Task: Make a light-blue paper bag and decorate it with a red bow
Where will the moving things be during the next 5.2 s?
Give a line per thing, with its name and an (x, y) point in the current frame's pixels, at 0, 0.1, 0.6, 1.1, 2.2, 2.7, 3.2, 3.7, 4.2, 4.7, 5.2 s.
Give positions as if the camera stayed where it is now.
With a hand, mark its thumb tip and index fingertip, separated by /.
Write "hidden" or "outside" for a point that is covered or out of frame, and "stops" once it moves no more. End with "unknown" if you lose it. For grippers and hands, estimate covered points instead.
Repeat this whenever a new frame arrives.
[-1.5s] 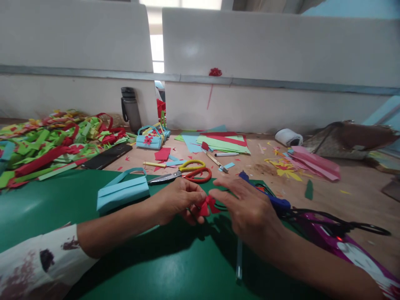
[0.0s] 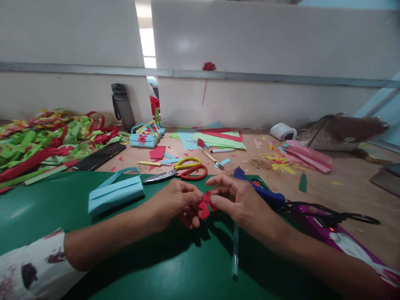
left hand: (210, 194)/(204, 209) (210, 193)/(203, 208) (209, 194)/(201, 207) (202, 198)/(204, 200) (206, 200)/(204, 212) (206, 202)/(202, 216) (209, 205)/(204, 218) (209, 201)/(207, 214) (207, 202)/(204, 217) (208, 201)/(207, 216) (209, 200)/(207, 215)
right hand: (210, 198)/(205, 187) (209, 202)/(204, 187) (209, 203)/(204, 190) (209, 199)/(205, 183) (215, 190)/(209, 191) (215, 200)/(207, 198) (214, 197)/(209, 201) (213, 197)/(208, 199) (216, 193)/(210, 196) (216, 196)/(208, 200) (217, 198)/(208, 201)

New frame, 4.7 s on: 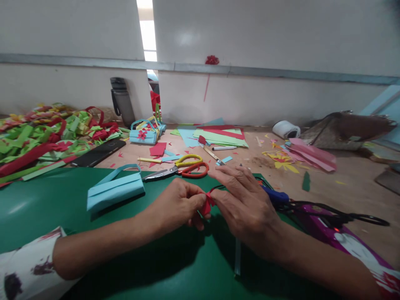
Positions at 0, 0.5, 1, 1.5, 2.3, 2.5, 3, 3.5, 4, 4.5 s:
left hand: (211, 200)/(210, 216) (211, 199)/(210, 214) (213, 200)/(209, 212) (215, 198)/(212, 210) (213, 197)/(209, 208) (213, 201)/(210, 211) (215, 209)/(211, 221) (215, 206)/(213, 218) (219, 199)/(214, 214) (216, 195)/(208, 210)
right hand: (219, 196)/(211, 199) (221, 197)/(210, 200) (221, 201)/(210, 201) (221, 199)/(210, 199) (227, 189)/(214, 190) (221, 184)/(215, 189) (213, 202)/(211, 208) (214, 202)/(212, 208) (213, 199)/(213, 207) (212, 183)/(215, 205)

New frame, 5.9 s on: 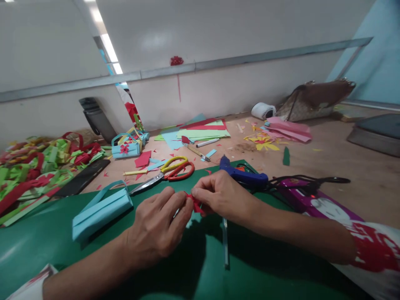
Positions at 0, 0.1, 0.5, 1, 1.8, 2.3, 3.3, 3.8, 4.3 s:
red paper bow: (196, 205) (196, 205) (197, 205) (200, 201) (194, 197) (191, 200) (182, 211) (183, 212) (166, 222)
left hand: (187, 212)/(196, 204) (187, 213)/(195, 204) (188, 216)/(195, 208) (187, 210)/(194, 204) (193, 191)/(187, 204) (192, 189)/(189, 204) (187, 202)/(184, 218) (183, 196)/(183, 214) (170, 194)/(169, 203)
right hand: (194, 195)/(197, 207) (195, 195)/(197, 208) (196, 195)/(199, 211) (197, 194)/(200, 207) (192, 177)/(196, 204) (193, 195)/(195, 204) (189, 191)/(186, 197) (192, 196)/(189, 193) (193, 189)/(186, 191)

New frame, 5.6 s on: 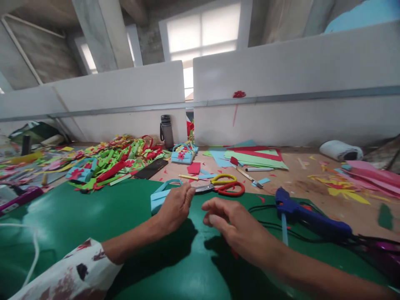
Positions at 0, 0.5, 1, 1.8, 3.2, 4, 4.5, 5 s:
plain light-blue paper bag: (161, 201) (170, 199) (179, 198) (180, 196) (231, 201) (230, 194) stops
left hand: (195, 188)/(190, 201) (160, 170)/(158, 168) (171, 174)/(167, 169) (178, 209)/(176, 185) (222, 208)/(236, 188) (228, 201)/(224, 194) (231, 207)/(225, 204) (221, 190)/(229, 196)
right hand: (209, 216)/(200, 212) (187, 198)/(184, 192) (193, 194)/(194, 182) (195, 189)/(196, 184) (249, 204)/(256, 211) (255, 197)/(263, 205) stops

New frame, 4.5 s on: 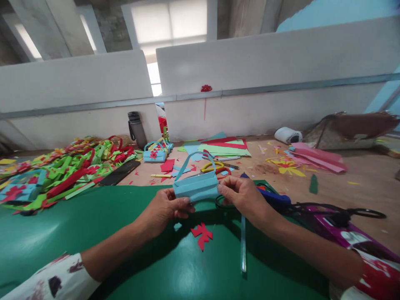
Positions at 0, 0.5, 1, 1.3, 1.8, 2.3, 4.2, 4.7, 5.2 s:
plain light-blue paper bag: (196, 187) (198, 189) (193, 196) (193, 198) (196, 201) (193, 189) (200, 186) stops
blue hot glue gun: (266, 195) (266, 195) (266, 195) (266, 195) (266, 195) (251, 191) (236, 204) stops
left hand: (194, 199)/(191, 197) (183, 184)/(194, 188) (182, 182)/(199, 194) (187, 189)/(198, 199) (186, 191)/(193, 197) (182, 182)/(190, 184) (190, 178)/(196, 180) stops
right hand: (215, 187)/(222, 194) (216, 186)/(223, 194) (214, 191)/(222, 199) (215, 190)/(213, 182) (216, 192)/(206, 182) (263, 200)/(253, 184) (233, 218)/(225, 188) (237, 219)/(227, 190) (236, 221)/(226, 191)

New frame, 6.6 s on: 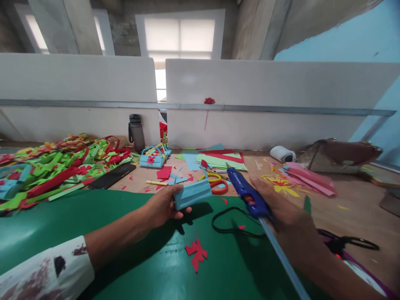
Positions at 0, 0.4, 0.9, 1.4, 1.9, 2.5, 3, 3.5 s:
red paper bow: (197, 253) (197, 253) (197, 253) (195, 252) (191, 242) (200, 222) (202, 232) (202, 240)
plain light-blue paper bag: (193, 194) (189, 199) (181, 195) (180, 201) (183, 204) (189, 216) (192, 220) (193, 222)
blue hot glue gun: (249, 195) (243, 207) (252, 215) stops
left hand: (184, 187)/(187, 188) (181, 193)/(184, 191) (172, 192)/(177, 188) (173, 194)/(179, 192) (175, 198)/(181, 198) (182, 205)/(187, 209) (185, 210)/(190, 214) (187, 212)/(193, 218)
right hand: (255, 203)/(245, 179) (262, 209)/(241, 193) (212, 239)/(210, 243) (200, 247)/(197, 248) (203, 244)/(191, 242) (209, 219)/(202, 219) (212, 224)/(207, 231) (211, 229)/(209, 239)

